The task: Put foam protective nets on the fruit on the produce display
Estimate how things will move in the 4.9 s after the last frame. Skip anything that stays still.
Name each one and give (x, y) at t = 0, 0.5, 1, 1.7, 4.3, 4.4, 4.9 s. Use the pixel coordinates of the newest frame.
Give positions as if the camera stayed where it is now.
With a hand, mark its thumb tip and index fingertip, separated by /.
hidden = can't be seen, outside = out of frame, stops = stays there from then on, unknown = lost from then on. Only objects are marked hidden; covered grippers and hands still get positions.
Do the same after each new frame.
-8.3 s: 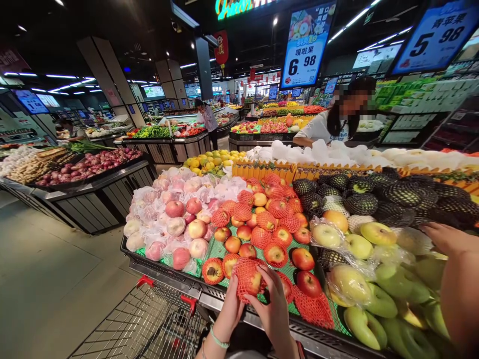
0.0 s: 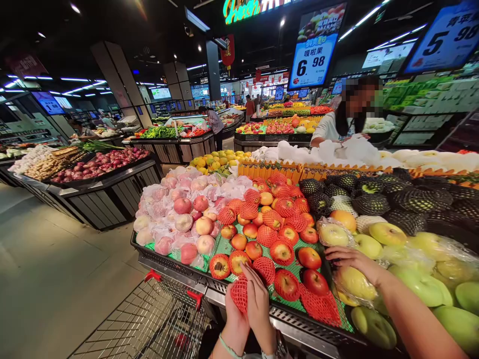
red-yellow apple in red foam net: (241, 295) (240, 275) (261, 272) (249, 278) (224, 243) stops

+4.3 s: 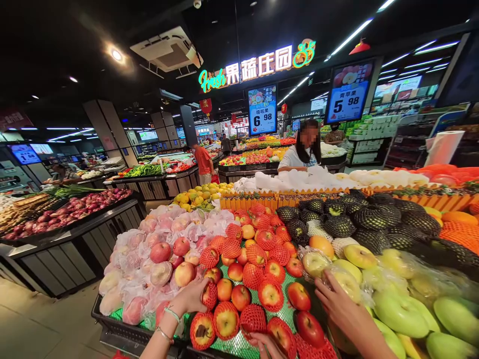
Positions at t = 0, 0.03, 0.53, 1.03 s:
left hand: (203, 313)/(213, 286) (203, 313)/(213, 286) (209, 312)/(209, 280) (201, 300)/(200, 283)
right hand: (326, 307)/(309, 300) (326, 307)/(309, 300) (315, 298)/(303, 295) unknown

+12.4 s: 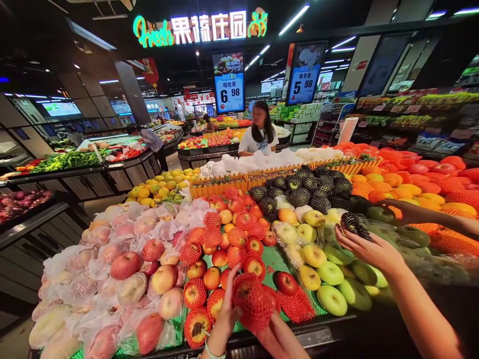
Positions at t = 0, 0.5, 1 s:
left hand: (238, 307)/(237, 268) (240, 301)/(243, 281) (251, 315)/(247, 287)
right hand: (262, 298)/(253, 287) (331, 253)/(323, 248) unknown

